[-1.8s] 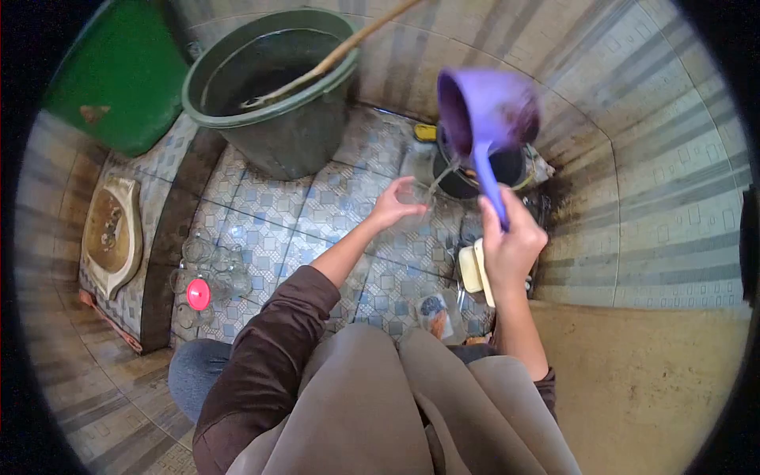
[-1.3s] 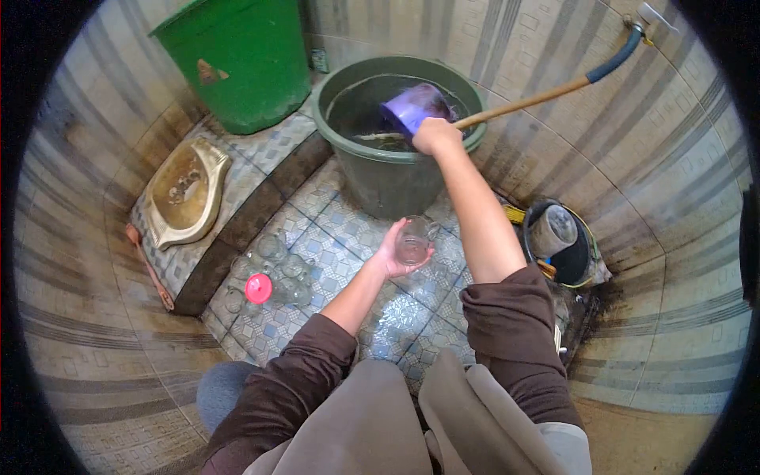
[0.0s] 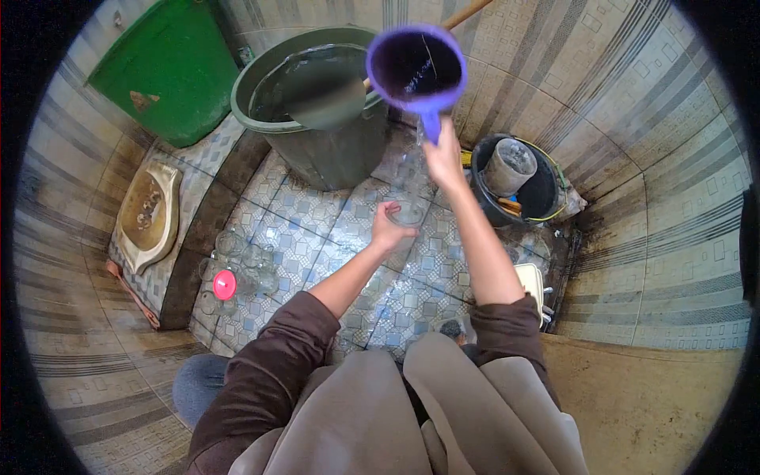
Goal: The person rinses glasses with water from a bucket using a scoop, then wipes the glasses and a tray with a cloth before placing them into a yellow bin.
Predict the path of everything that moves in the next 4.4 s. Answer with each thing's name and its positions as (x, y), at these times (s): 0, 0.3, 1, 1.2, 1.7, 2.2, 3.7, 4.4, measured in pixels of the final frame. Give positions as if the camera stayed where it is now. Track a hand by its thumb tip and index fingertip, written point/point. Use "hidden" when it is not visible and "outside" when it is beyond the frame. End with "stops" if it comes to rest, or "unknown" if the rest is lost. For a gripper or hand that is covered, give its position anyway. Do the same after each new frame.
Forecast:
purple plastic water scoop: (417, 71) (322, 72) (283, 81) (283, 81) (283, 81) (283, 81) hidden hidden
short glass mug with red logo: (404, 210) (397, 210) (409, 191) (303, 201) (190, 258) (156, 195) hidden hidden
tall clear glass mug: (264, 280) (264, 280) (263, 280) (263, 280) (262, 280) (280, 245) hidden hidden
left hand: (417, 231)/(394, 204) (405, 226)/(388, 193) (409, 211)/(422, 197) (310, 227)/(308, 186) (187, 258)/(188, 235) (131, 198)/(167, 176) unknown
right hand: (426, 141)/(432, 119) (396, 78)/(392, 63) (434, 195)/(427, 197) (389, 192)/(398, 201) (267, 264)/(264, 263) (267, 252)/(293, 242) unknown

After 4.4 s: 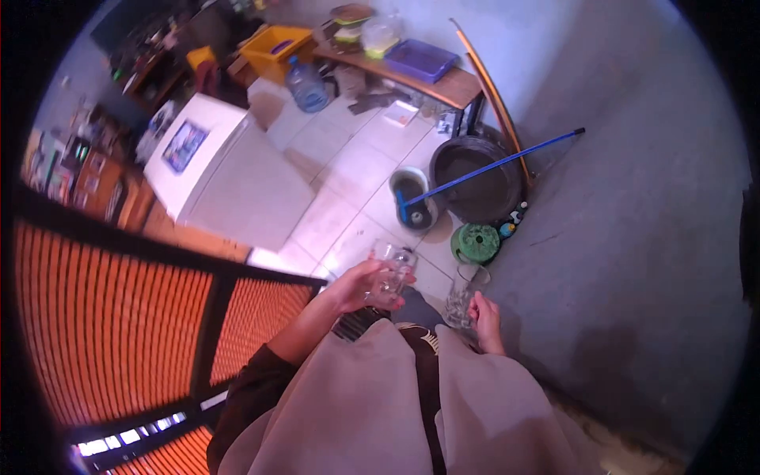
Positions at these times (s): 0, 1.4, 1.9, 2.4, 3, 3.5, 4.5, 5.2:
short glass mug with red logo: (388, 272) (253, 34) (231, 29) (203, 35) (198, 22) (187, 24) (150, 44) (179, 19)
tall clear glass mug: (465, 296) (291, 23) (255, 20) (223, 24) (203, 18) (191, 26) (157, 38) (184, 16)
red-striped cloth: hidden hidden hidden hidden (169, 30) (169, 30) (160, 37) (191, 16)
left hand: (377, 260)/(404, 264) (240, 32)/(262, 31) (219, 31)/(235, 27) (196, 33)/(208, 35) (194, 23)/(205, 19) (183, 25)/(192, 23) (146, 47)/(154, 41) (176, 21)/(180, 18)
right hand: (477, 290)/(471, 306) (300, 17)/(302, 20) (259, 15)/(262, 18) (226, 20)/(228, 21) (205, 16)/(205, 19) (190, 26)/(191, 29) (164, 32)/(164, 35) (193, 13)/(192, 17)

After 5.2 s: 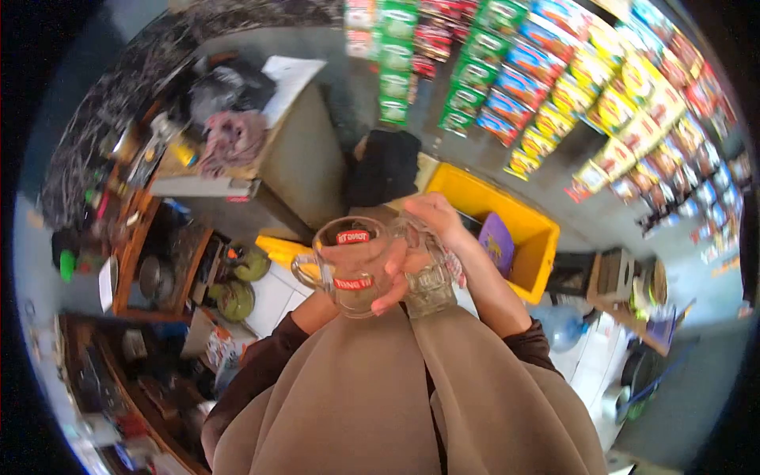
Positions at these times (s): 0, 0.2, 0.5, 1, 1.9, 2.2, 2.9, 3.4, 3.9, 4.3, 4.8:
short glass mug with red logo: (353, 265) (401, 259) (444, 253) (451, 237) (377, 302) (402, 274) (469, 243) (500, 263) (499, 271) (491, 294) (490, 261)
tall clear glass mug: (423, 271) (464, 277) (508, 260) (501, 240) (434, 320) (441, 322) (481, 287) (452, 225) (438, 218) (454, 218) (440, 206)
red-striped cloth: (435, 243) (476, 239) (520, 260) (476, 313) (432, 332) (456, 321) (495, 288) (502, 263) (570, 269) (495, 296) (545, 317)
left hand: (312, 258)/(381, 273) (363, 245)/(429, 269) (401, 243)/(467, 276) (418, 218)/(478, 247) (372, 255)/(366, 335) (390, 245)/(391, 316) (435, 216)/(494, 265) (499, 261)/(513, 257) (492, 305)/(509, 252) (477, 315)/(512, 272) (481, 290)/(503, 245)
right hand: (409, 201)/(404, 223) (463, 229)/(451, 227) (525, 238)/(504, 212) (517, 282)/(482, 273) (421, 348)/(406, 346) (453, 317)/(444, 316) (508, 279)/(517, 264) (462, 264)/(480, 243) (573, 271)/(593, 243) (486, 301)/(480, 294) (551, 301)/(548, 286)

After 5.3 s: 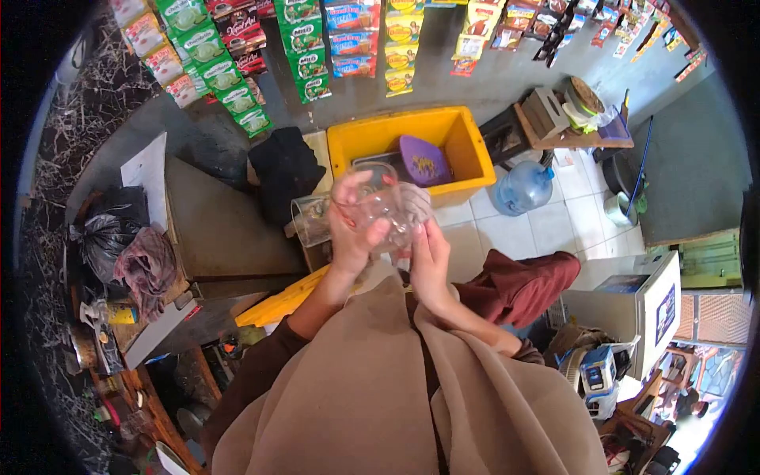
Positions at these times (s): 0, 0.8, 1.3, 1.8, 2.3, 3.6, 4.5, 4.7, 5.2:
short glass mug with red logo: (372, 204) (435, 189) (374, 164) (368, 178) (367, 181) hidden hidden hidden hidden
tall clear glass mug: (316, 220) (446, 171) (411, 173) (394, 186) (385, 186) hidden hidden hidden hidden
red-striped cloth: (410, 214) (461, 170) (431, 177) (405, 192) (397, 191) (312, 156) (217, 425) (196, 430) (181, 402)
left hand: (389, 227)/(371, 179) (436, 194)/(455, 185) (383, 171)/(364, 160) (374, 187)/(369, 170) (370, 183)/(371, 181) (289, 165)/(276, 166) (197, 433)/(199, 435) (193, 424)/(196, 431) (192, 417)/(184, 412)
right hand: (422, 220)/(409, 204) (436, 169)/(441, 172) (421, 172)/(419, 173) (396, 184)/(397, 181) (389, 184)/(390, 181) (325, 142)/(318, 136) (219, 391)/(213, 384) (201, 434)/(193, 427) (151, 370)/(158, 377)

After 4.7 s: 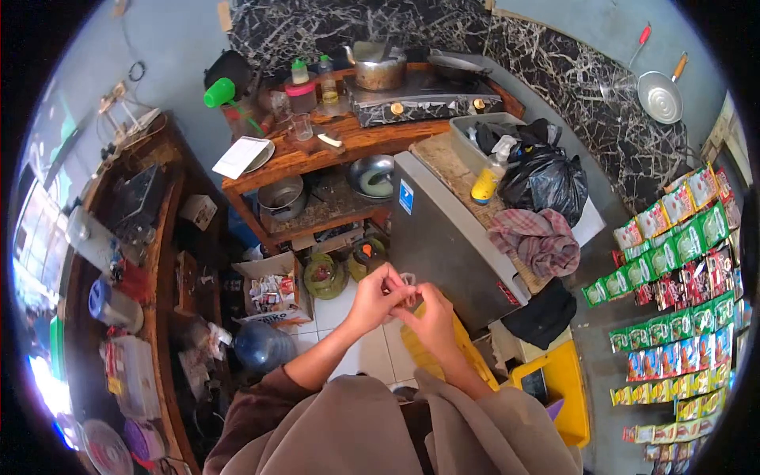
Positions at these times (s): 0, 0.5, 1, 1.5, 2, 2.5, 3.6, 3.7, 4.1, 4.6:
red-striped cloth: (404, 291) (418, 269) (431, 208) (438, 211) (431, 211) (438, 187) hidden hidden hidden (433, 196)
tall faceted glass mug: hidden hidden hidden hidden hidden hidden (133, 245) (133, 245) (131, 243) (189, 214)
clear patterned glass mug: hidden hidden hidden hidden hidden hidden (138, 228) (138, 228) (137, 226) (210, 196)
left hand: (409, 287)/(398, 286) (390, 266)/(392, 254) (414, 166)/(417, 158) (426, 186)/(428, 175) (416, 174)/(419, 169) (419, 174)/(423, 166) (145, 244)/(137, 250) (142, 243)/(136, 250) (134, 248)/(143, 249) (180, 229)/(185, 236)
right hand: (405, 300)/(413, 290) (467, 237)/(454, 242) (471, 213)/(474, 206) (455, 214)/(462, 205) (452, 208)/(454, 202) (445, 203)/(449, 187) (169, 234)/(167, 229) (152, 233)/(153, 229) (141, 226)/(144, 233) (224, 194)/(227, 205)

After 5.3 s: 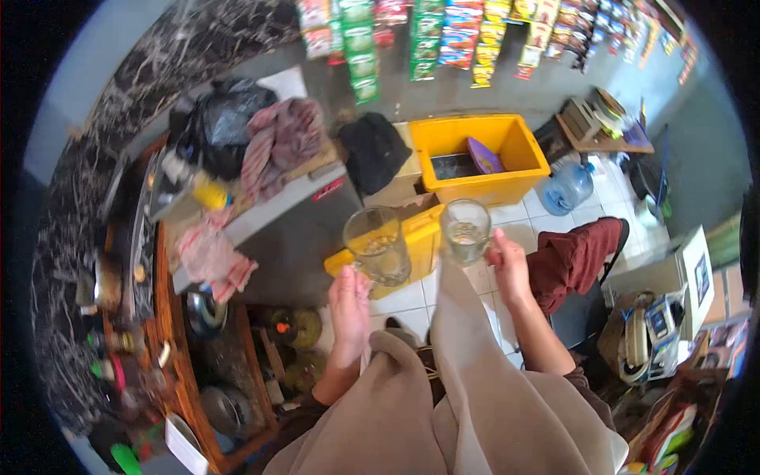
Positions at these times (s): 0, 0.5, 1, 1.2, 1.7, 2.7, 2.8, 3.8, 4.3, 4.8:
tall faceted glass mug: (378, 246) (450, 164) (483, 135) (472, 136) (450, 169) (435, 196) (438, 190) hidden hidden hidden
clear patterned glass mug: (465, 232) (541, 212) (534, 141) (505, 135) (465, 172) (450, 193) (447, 203) hidden hidden hidden
left hand: (338, 268)/(351, 288) (428, 170)/(426, 190) (470, 131)/(468, 141) (466, 137)/(471, 146) (448, 172)/(451, 178) (433, 199)/(433, 204) (439, 192)/(439, 196) (456, 100)/(450, 102) (415, 118)/(400, 114) (368, 405)/(347, 405)
right hand: (498, 230)/(497, 263) (578, 217)/(567, 231) (540, 147)/(542, 157) (510, 140)/(511, 150) (465, 176)/(465, 181) (457, 192)/(459, 196) (451, 202)/(453, 205) (476, 106)/(473, 103) (471, 95)/(457, 89) (365, 314)/(345, 319)

